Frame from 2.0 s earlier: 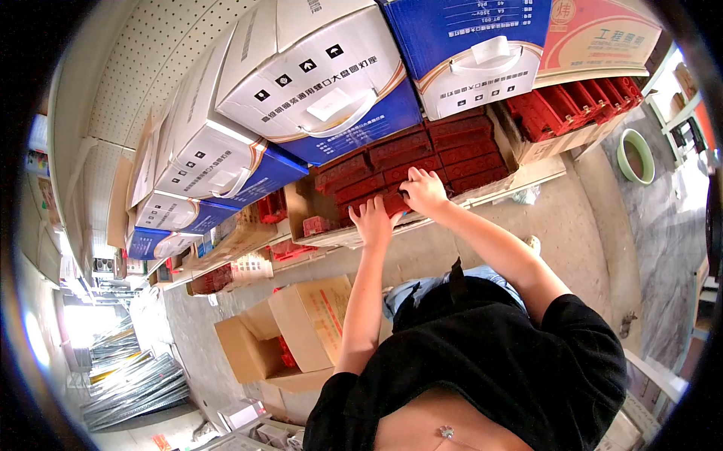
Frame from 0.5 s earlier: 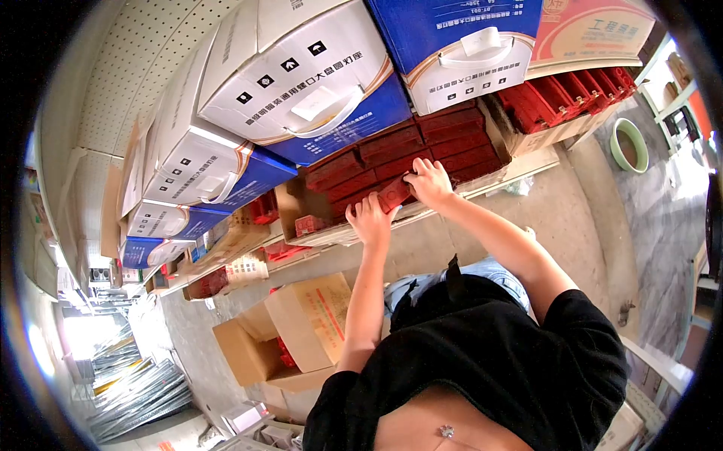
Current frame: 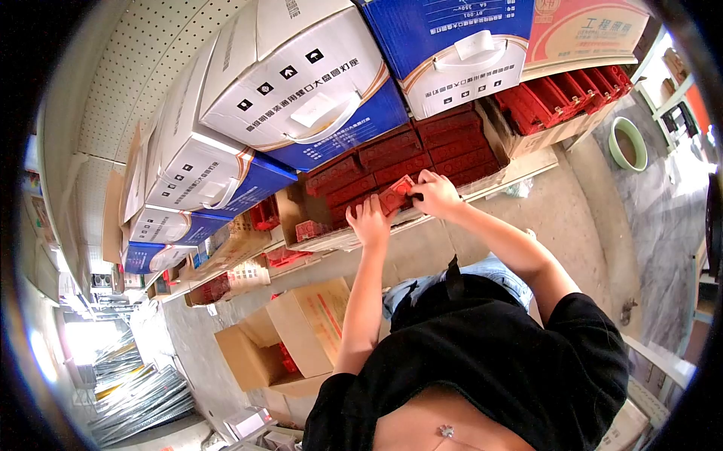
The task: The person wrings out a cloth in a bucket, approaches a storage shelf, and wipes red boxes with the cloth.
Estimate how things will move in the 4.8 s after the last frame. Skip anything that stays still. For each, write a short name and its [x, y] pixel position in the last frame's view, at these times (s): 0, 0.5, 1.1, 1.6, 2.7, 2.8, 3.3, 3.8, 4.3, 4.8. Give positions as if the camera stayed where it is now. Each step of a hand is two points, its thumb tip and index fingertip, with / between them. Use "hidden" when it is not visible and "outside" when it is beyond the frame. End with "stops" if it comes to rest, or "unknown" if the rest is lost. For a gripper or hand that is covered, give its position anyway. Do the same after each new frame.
dark brown cloth: [416, 197] [409, 200] [410, 194] [401, 209] hidden hidden [429, 209] [413, 189] [400, 195] [428, 202]
right hand: [417, 200]/[412, 195] [410, 204]/[406, 195] [412, 195]/[407, 187] [400, 212]/[398, 203] [409, 188]/[410, 184] [410, 188]/[411, 183] [420, 194]/[428, 187] [412, 189]/[412, 180] [398, 199]/[396, 190] [415, 188]/[408, 182]

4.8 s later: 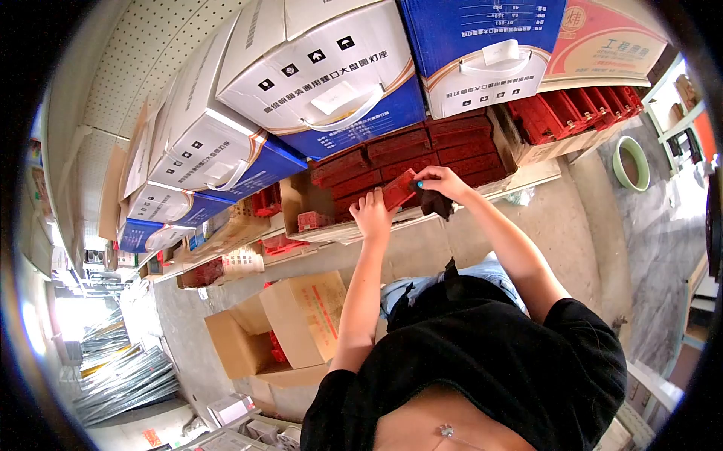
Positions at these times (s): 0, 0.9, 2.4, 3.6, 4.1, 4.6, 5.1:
long red plastic box: [391, 194] [393, 200] [386, 200] [378, 205] [383, 202] [378, 208] [381, 209]
dark brown cloth: [435, 202] [429, 216] [424, 209] hidden [430, 210] [428, 203] [419, 195]
left hand: [396, 209]/[379, 190] [391, 214]/[381, 196] [384, 214]/[372, 194] [388, 213]/[375, 206] [382, 218]/[369, 193] [400, 207]/[380, 186] [404, 206]/[384, 188]
right hand: [423, 186]/[416, 180] [415, 194]/[422, 189] [412, 191]/[416, 182] [390, 194]/[390, 190] [415, 194]/[416, 187] [419, 188]/[420, 181] [419, 196]/[416, 192]

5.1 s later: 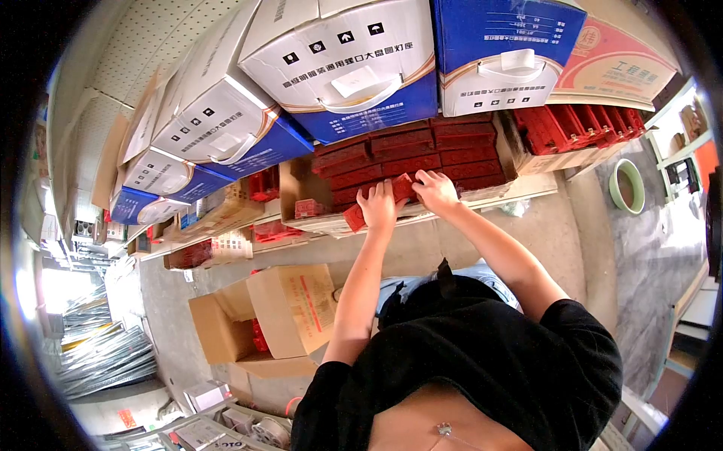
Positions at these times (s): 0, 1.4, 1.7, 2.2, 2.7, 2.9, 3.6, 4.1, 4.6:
long red plastic box: [381, 202] [381, 199] [382, 199] [381, 198] [381, 201] [381, 201] [381, 200] [381, 202] [360, 196]
dark brown cloth: [420, 192] [425, 176] [417, 183] [423, 171] [415, 173] [410, 182] [418, 173] [415, 179] [419, 209]
left hand: [403, 201]/[386, 181] [404, 198]/[388, 179] [405, 199]/[389, 179] [404, 198]/[388, 178] [406, 199]/[387, 180] [406, 199]/[386, 180] [403, 198]/[384, 181] [405, 199]/[385, 182] [368, 186]/[331, 174]
right hand: [420, 192]/[417, 188] [423, 175]/[424, 172] [417, 181]/[416, 178] [419, 172]/[420, 168] [412, 174]/[412, 170] [410, 178]/[408, 173] [412, 174]/[413, 170] [410, 178]/[407, 174] [398, 200]/[387, 181]

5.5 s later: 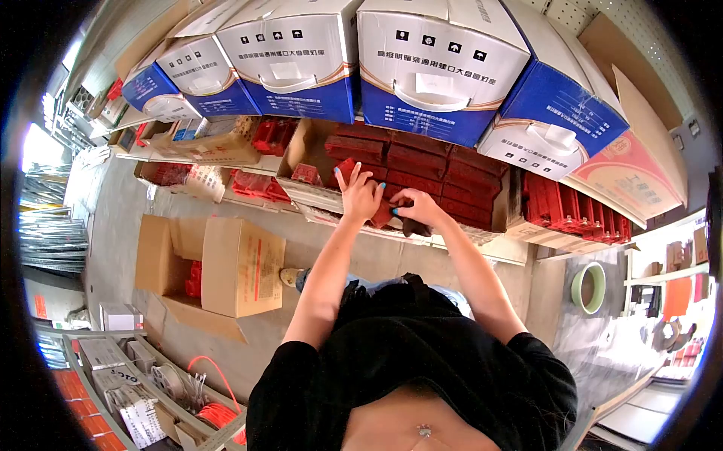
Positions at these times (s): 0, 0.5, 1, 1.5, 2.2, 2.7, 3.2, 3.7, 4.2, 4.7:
dark brown cloth: [413, 224] [402, 209] [402, 199] [406, 198] [399, 199] [398, 199] [398, 199] [404, 204] stops
left hand: [380, 184]/[374, 187] [381, 192]/[368, 177] [384, 209]/[374, 184] [387, 203]/[373, 183] stops
right hand: [396, 212]/[393, 201] [392, 209]/[393, 188] [396, 194]/[397, 188] [407, 192]/[406, 191] [398, 191]/[397, 191] [400, 188]/[399, 188] [398, 193]/[397, 191] stops

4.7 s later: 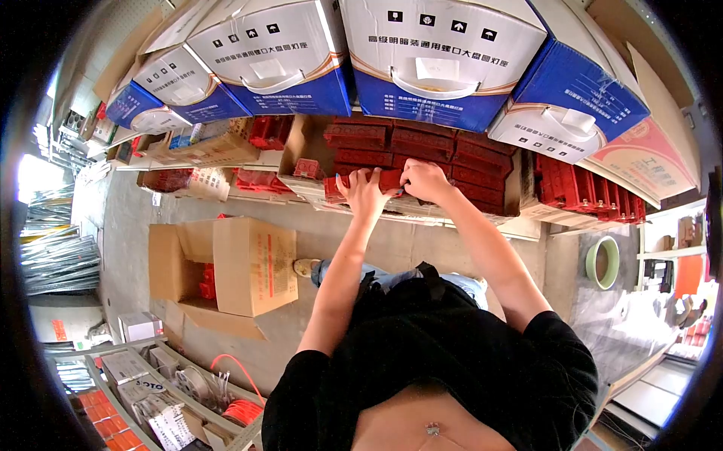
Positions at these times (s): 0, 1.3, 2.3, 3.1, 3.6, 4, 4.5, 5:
dark brown cloth: [416, 196] [400, 195] [398, 208] [388, 199] [395, 210] [390, 209] [394, 208] [409, 205]
left hand: [394, 191]/[377, 170] [388, 196]/[383, 190] [379, 189]/[376, 183] [375, 184]/[382, 176] [373, 189]/[381, 182] [374, 185]/[374, 181] [382, 186]/[381, 182] [378, 197]/[374, 170]
right hand: [410, 185]/[405, 187] [405, 170]/[410, 171] [391, 187]/[394, 183] [389, 172]/[394, 172] [390, 183]/[385, 181] [385, 181]/[384, 180] [393, 189]/[398, 183] [402, 186]/[403, 177]

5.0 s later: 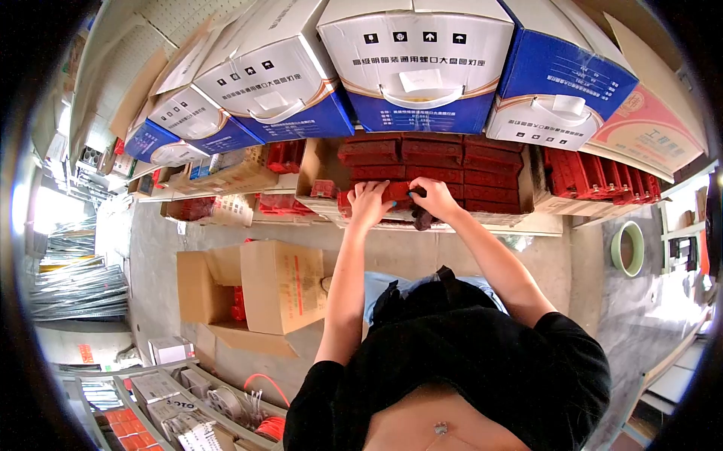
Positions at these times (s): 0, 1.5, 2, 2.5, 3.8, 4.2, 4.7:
long red plastic box: [375, 198] [381, 199] [381, 195] [393, 189] stops
left hand: [392, 208]/[385, 183] [401, 202]/[391, 180] [381, 208]/[365, 189] [392, 206]/[376, 186] stops

